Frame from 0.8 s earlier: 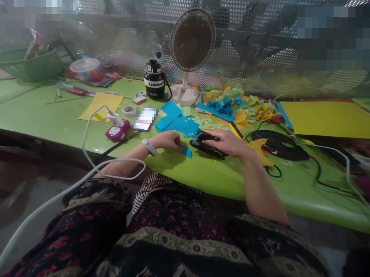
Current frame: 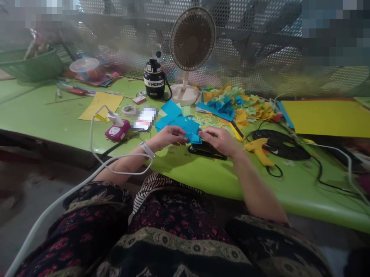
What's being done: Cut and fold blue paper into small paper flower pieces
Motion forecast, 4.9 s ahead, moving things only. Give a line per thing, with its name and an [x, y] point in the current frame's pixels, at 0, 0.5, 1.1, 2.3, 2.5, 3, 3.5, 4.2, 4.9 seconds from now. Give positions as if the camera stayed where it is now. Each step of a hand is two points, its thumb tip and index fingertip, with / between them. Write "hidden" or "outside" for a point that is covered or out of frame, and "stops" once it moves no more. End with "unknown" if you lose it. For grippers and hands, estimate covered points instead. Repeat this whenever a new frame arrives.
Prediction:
blue paper flower piece: [193, 138] [195, 141] [195, 140] [191, 137] [184, 133] [192, 148] stops
left hand: [188, 140]/[185, 136] [193, 140]/[190, 138] [193, 139]/[189, 138] [187, 138]/[183, 137] [180, 135]/[177, 134] [192, 148]/[186, 146] [193, 149]/[188, 146] [190, 148]/[188, 145] [189, 148]/[190, 143]
right hand: [197, 136]/[198, 140] [195, 137]/[201, 142] [196, 139]/[203, 144] [196, 137]/[202, 143] [197, 135]/[202, 142] [196, 135]/[202, 141] [192, 127]/[194, 124] [181, 129]/[185, 123] [179, 129]/[182, 125]

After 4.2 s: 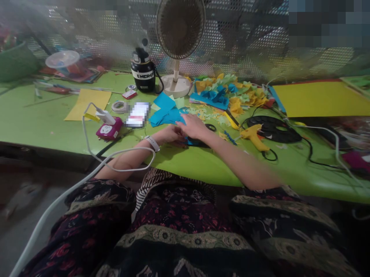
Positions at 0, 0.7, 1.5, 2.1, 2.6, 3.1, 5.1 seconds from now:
left hand: [187, 141]/[185, 138] [186, 140]/[187, 136] [185, 140]/[187, 135] [186, 140]/[187, 136] [185, 139]/[187, 136] [185, 139]/[187, 136] [215, 130]/[208, 137]

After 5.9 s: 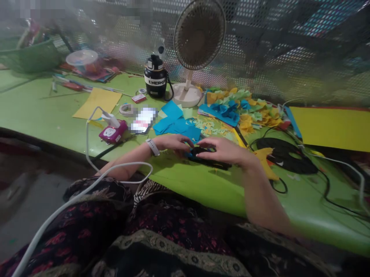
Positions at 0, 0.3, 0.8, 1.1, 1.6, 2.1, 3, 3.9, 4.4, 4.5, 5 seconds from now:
black stapler: [208, 157] [209, 157] [216, 127] [213, 128] [213, 123] stops
blue paper flower piece: [191, 154] [193, 155] [193, 138] [194, 136] [194, 135] [194, 134] [195, 134] [196, 140] [193, 146] [193, 146] [193, 141]
left hand: [189, 152]/[193, 149] [190, 157]/[191, 152] [189, 139]/[188, 137] [190, 134]/[190, 132] [190, 134]/[192, 129] [191, 134]/[192, 126] [193, 135]/[188, 134] [195, 145]/[192, 144] [196, 148]/[188, 147] [196, 149]/[188, 148] [196, 135]/[186, 141]
right hand: [198, 155]/[196, 148] [200, 159]/[199, 155] [215, 125]/[220, 115] [212, 125]/[214, 117] [210, 118]/[212, 113] [198, 136]/[197, 137] [197, 139]/[197, 138] [196, 142]/[194, 139] [192, 142]/[193, 142] [193, 140]/[195, 143] [199, 139]/[198, 141]

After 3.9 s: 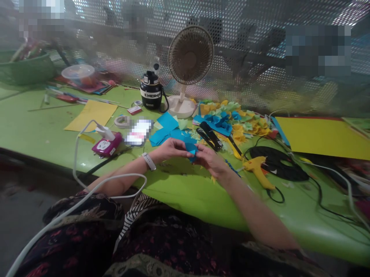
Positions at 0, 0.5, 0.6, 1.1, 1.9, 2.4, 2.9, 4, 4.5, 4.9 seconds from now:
blue paper flower piece: [191, 150] [189, 157] [189, 157] [189, 152] [192, 143] stops
left hand: [191, 156]/[188, 154] [192, 159]/[184, 158] [192, 159]/[184, 159] [191, 146]/[182, 152] [188, 146]/[192, 138] [188, 144]/[190, 141] [188, 147]/[191, 142] [188, 143]/[188, 133] [189, 145]/[189, 140] [189, 144]/[191, 135]
right hand: [192, 153]/[189, 149] [188, 153]/[189, 152] [189, 151]/[190, 154] [194, 149]/[194, 151] [193, 148]/[195, 151] [193, 149]/[194, 149] [194, 149]/[198, 140] [190, 151]/[187, 141] [195, 148]/[194, 146] [198, 145]/[198, 145]

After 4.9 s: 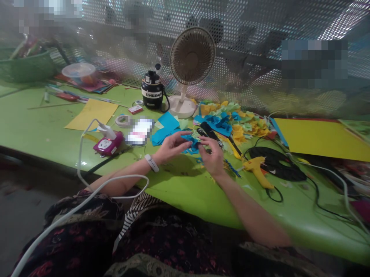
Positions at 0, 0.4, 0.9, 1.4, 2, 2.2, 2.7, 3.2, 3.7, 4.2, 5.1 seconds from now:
left hand: [190, 144]/[193, 135] [188, 138]/[191, 135] [188, 139]/[191, 137] [188, 139]/[191, 137] [188, 146]/[191, 142] [187, 147]/[191, 142] [188, 142]/[191, 140] [190, 143]/[191, 142] [190, 144]/[192, 142] [185, 148]/[192, 145] [186, 148]/[188, 149]
right hand: [199, 145]/[199, 145] [200, 145]/[199, 145] [200, 144]/[200, 145] [200, 145]/[200, 145] [198, 147]/[196, 146] [197, 148]/[194, 147] [208, 141]/[207, 137] [203, 143]/[203, 140] [203, 143]/[203, 140] [198, 150]/[193, 145] [195, 150]/[191, 148]

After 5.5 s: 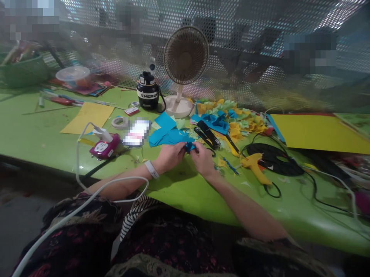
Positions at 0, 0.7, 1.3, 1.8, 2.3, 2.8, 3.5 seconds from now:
left hand: [184, 149]/[186, 145] [187, 165]/[188, 141] [195, 173]/[187, 139] [194, 172]/[189, 137] [186, 153]/[180, 136] [189, 151]/[189, 139] [187, 147]/[188, 142]
right hand: [191, 148]/[187, 147] [183, 155]/[179, 143] [172, 171]/[188, 138] [173, 166]/[185, 138] [189, 150]/[184, 149] [194, 147]/[190, 144] [193, 148]/[193, 140]

